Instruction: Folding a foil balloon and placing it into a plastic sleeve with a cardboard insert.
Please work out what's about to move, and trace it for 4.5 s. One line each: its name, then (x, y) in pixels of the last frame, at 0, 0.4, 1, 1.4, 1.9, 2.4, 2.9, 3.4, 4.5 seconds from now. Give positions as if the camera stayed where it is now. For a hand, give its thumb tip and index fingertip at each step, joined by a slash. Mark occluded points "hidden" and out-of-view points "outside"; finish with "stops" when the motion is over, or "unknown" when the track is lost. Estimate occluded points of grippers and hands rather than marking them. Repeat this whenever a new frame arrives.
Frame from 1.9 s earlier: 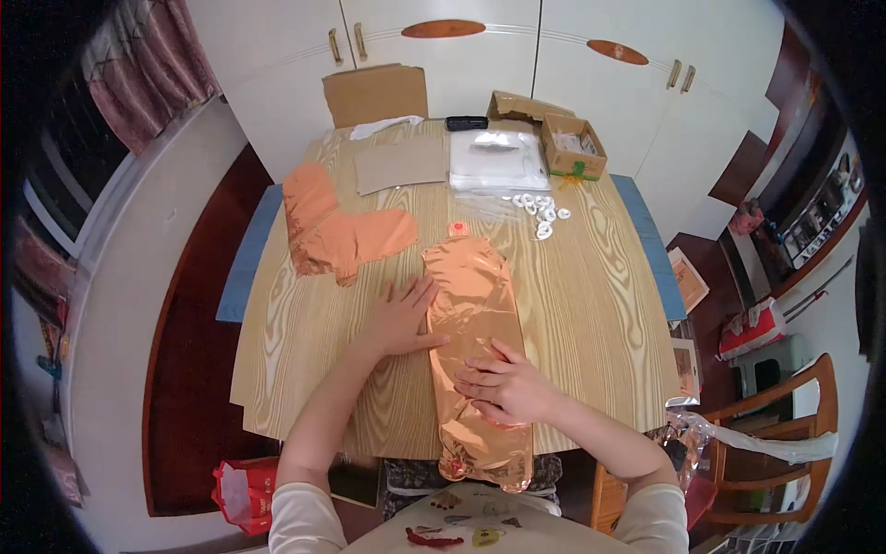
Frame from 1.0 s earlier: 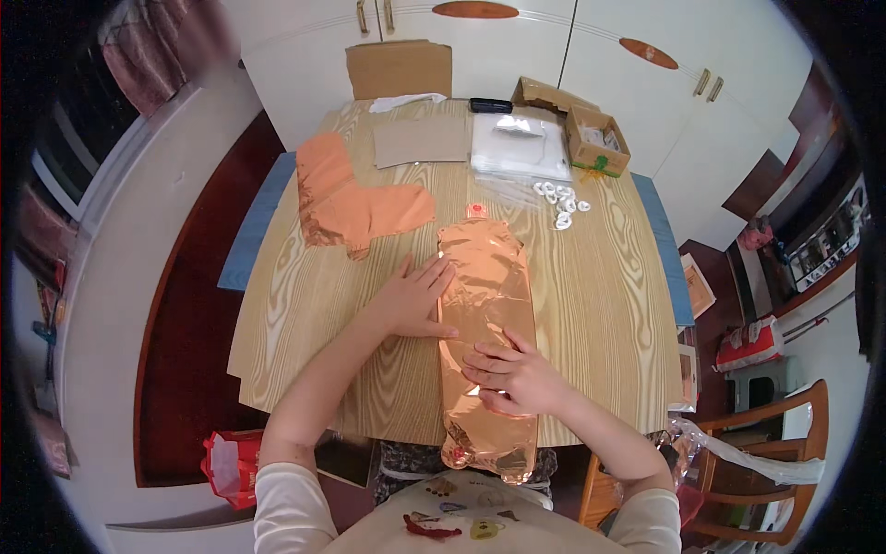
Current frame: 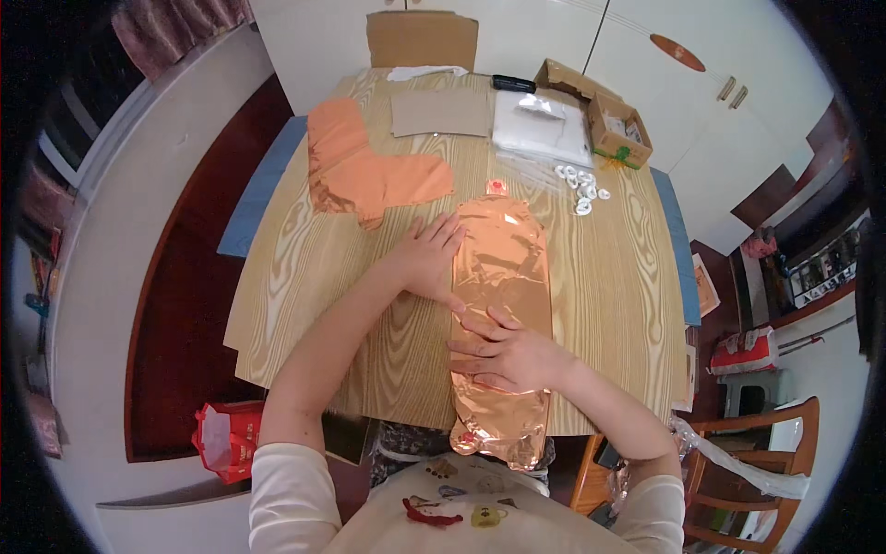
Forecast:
right hand: (479, 381)/(454, 367) (489, 405)/(463, 396) (492, 397)/(471, 378) (489, 397)/(469, 378) (473, 399)/(454, 376) (497, 374)/(483, 346) (525, 324)/(522, 293) (520, 324)/(516, 290) (539, 318)/(533, 287)

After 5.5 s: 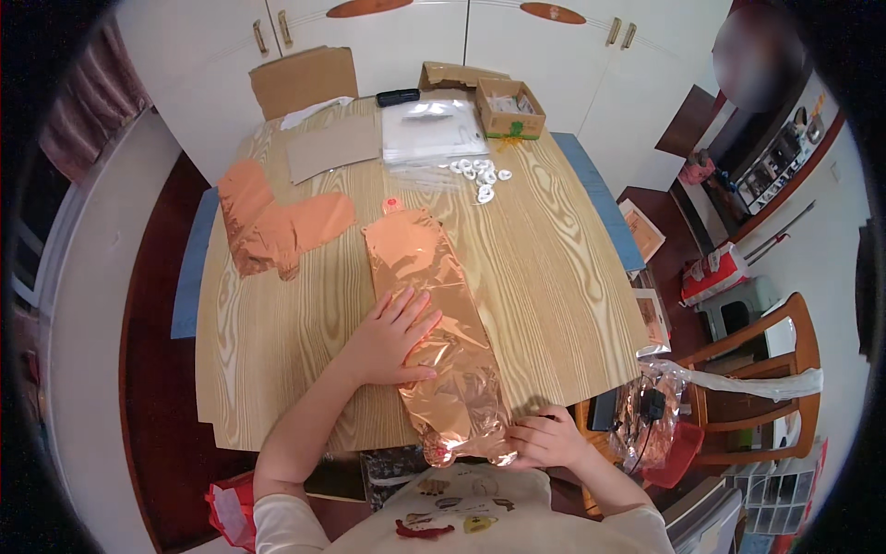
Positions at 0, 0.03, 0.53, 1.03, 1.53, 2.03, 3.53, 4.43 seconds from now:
left hand: (433, 376)/(437, 311) (434, 376)/(437, 311) (435, 375)/(441, 312) (435, 377)/(442, 316) (435, 377)/(439, 315) (424, 347)/(400, 283) (397, 320)/(370, 257) (407, 382)/(386, 304)
right hand: (517, 443)/(512, 438) (517, 444)/(513, 437) (470, 344)/(460, 313) (450, 275)/(439, 250) (448, 299)/(440, 259) (440, 347)/(427, 311) (441, 349)/(420, 324) (439, 355)/(419, 331)

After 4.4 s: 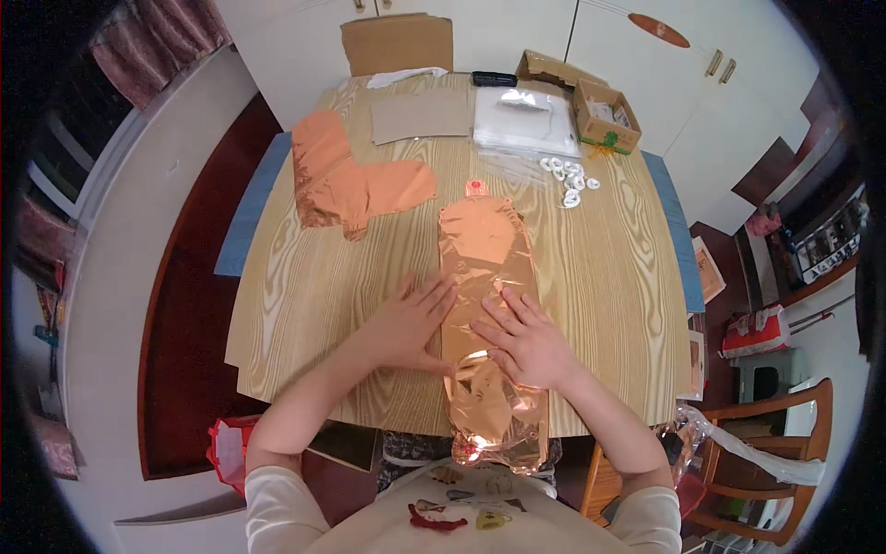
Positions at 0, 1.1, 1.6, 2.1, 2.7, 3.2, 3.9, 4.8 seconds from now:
long rose-gold foil balloon: (491, 316) (491, 311) (490, 341) (490, 391) (491, 390) (490, 402) (490, 317) (493, 327)
gray cardboard insert: (419, 116) (421, 110) (478, 258) (484, 322) (486, 324) (487, 336) (483, 329) (487, 339)
left hand: (452, 370)/(450, 286) (374, 147)/(370, 144) (407, 301)/(416, 284) (412, 377)/(427, 364) (443, 401)/(450, 357) (436, 449)/(455, 374) (448, 374)/(440, 363) (450, 363)/(435, 360)
right hand: (492, 351)/(478, 323) (491, 362)/(475, 332) (491, 375)/(476, 346) (547, 443)/(531, 410) (536, 440)/(515, 404) (538, 437)/(518, 415) (526, 350)/(530, 343) (532, 366)/(540, 337)

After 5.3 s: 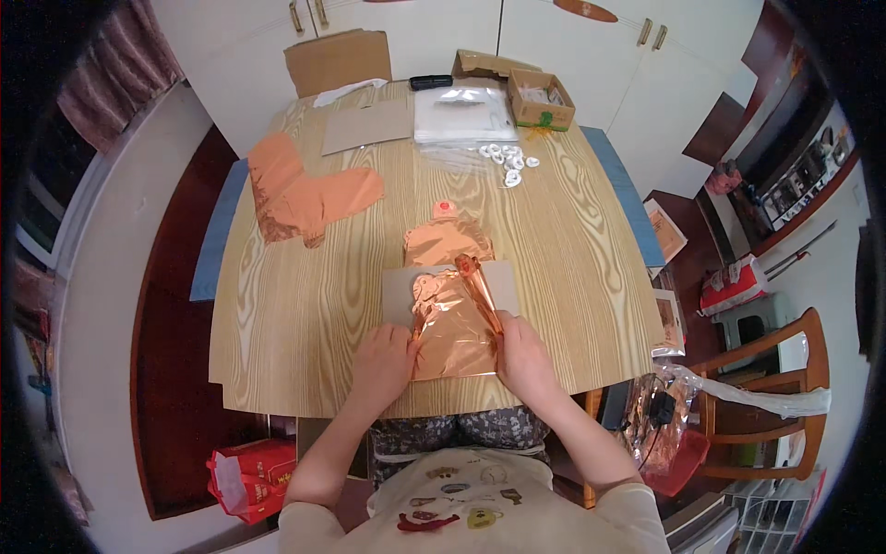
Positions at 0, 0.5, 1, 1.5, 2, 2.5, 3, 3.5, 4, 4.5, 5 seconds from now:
long rose-gold foil balloon: (451, 307) (451, 304) (458, 302) (459, 301) (459, 301) (456, 320) (458, 316) (457, 317) (460, 326) (457, 321) (449, 286)
gray cardboard insert: (450, 319) (451, 319) (454, 320) (454, 320) (454, 320) (451, 349) (453, 348) (456, 348) (474, 259) (531, 232) (462, 379)
left hand: (417, 345)/(404, 341) (484, 409)/(474, 360) (486, 427)/(485, 366) (484, 428)/(485, 364) unknown
right hand: (501, 339)/(499, 314) (495, 348)/(490, 327) (497, 338)/(505, 308) (490, 279)/(490, 247) (473, 327)/(478, 280) (472, 338)/(481, 288) (482, 274)/(483, 239) (499, 279)/(509, 272) (542, 217)/(542, 214) (628, 224)/(620, 217) (509, 323)/(511, 312)

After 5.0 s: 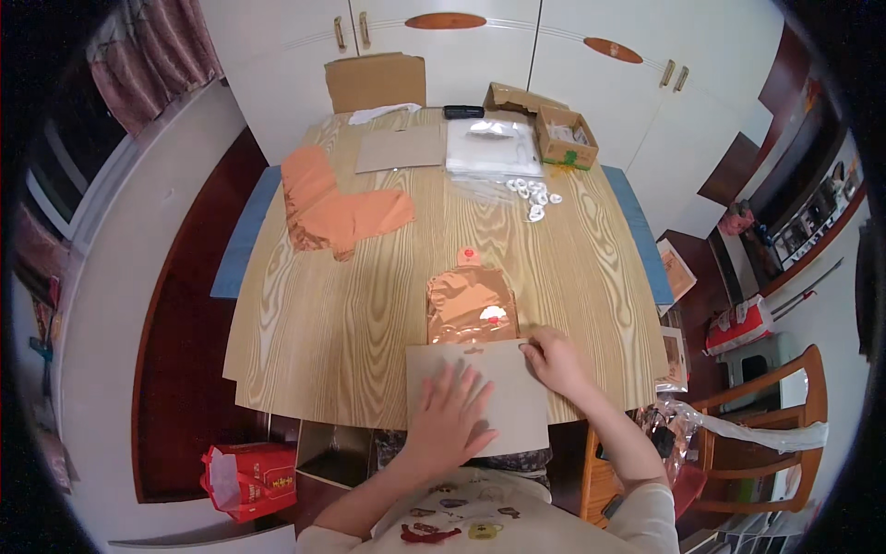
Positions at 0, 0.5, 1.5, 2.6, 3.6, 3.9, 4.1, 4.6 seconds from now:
long rose-gold foil balloon: (471, 310) (471, 307) (470, 306) (474, 361) (471, 318) stops
gray cardboard insert: (476, 399) (476, 394) (474, 380) (477, 389) (479, 376) (478, 374) (480, 374) (481, 356)
left hand: (493, 432)/(487, 386) (499, 436)/(494, 387) (502, 437)/(496, 387) (491, 456)/(484, 410) (502, 454)/(502, 403) (502, 452)/(502, 402) (500, 456)/(502, 405) (503, 444)/(502, 390)
right hand: (524, 350)/(526, 339) (503, 324)/(508, 292) (495, 327)/(504, 301) (510, 362)/(500, 344) (492, 325)/(491, 322) (489, 337)/(481, 306) (492, 339)/(480, 302) (496, 331)/(490, 315)

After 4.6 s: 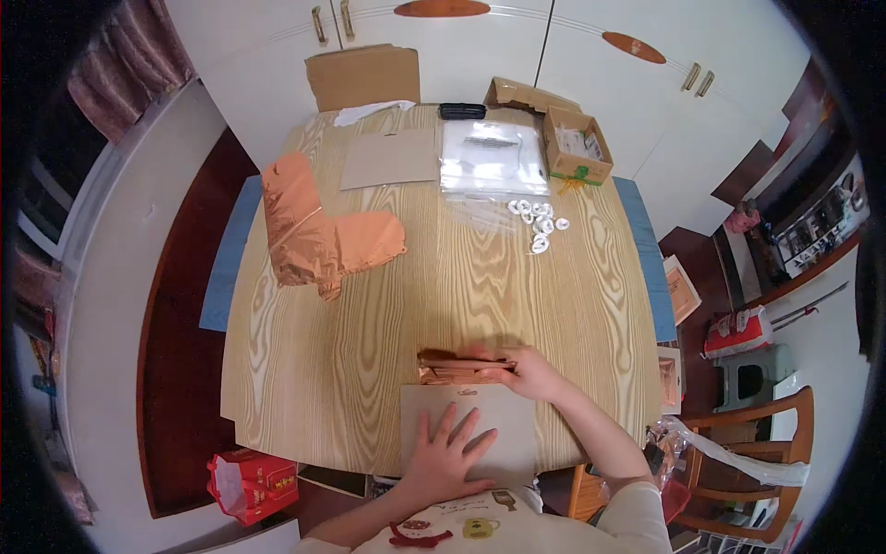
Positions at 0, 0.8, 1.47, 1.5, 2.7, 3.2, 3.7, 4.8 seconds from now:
long rose-gold foil balloon: (462, 366) (466, 420) (470, 418) (470, 418) (470, 424) (471, 425) (466, 418) (476, 415)
gray cardboard insert: (468, 436) (465, 419) (465, 419) (465, 419) (457, 457) stops
left hand: (492, 484)/(492, 434) (410, 439)/(409, 413) (476, 442)/(471, 387) (475, 442)/(470, 387) (474, 415)/(491, 378) (470, 410)/(495, 379) (470, 404)/(492, 377) (477, 422)/(498, 386)
right hand: (489, 376)/(483, 358) (496, 423)/(491, 417) (488, 426)/(484, 396) (483, 417)/(484, 386) (480, 433)/(495, 385) (474, 452)/(485, 412) (481, 436)/(481, 429) (469, 488)/(468, 450)

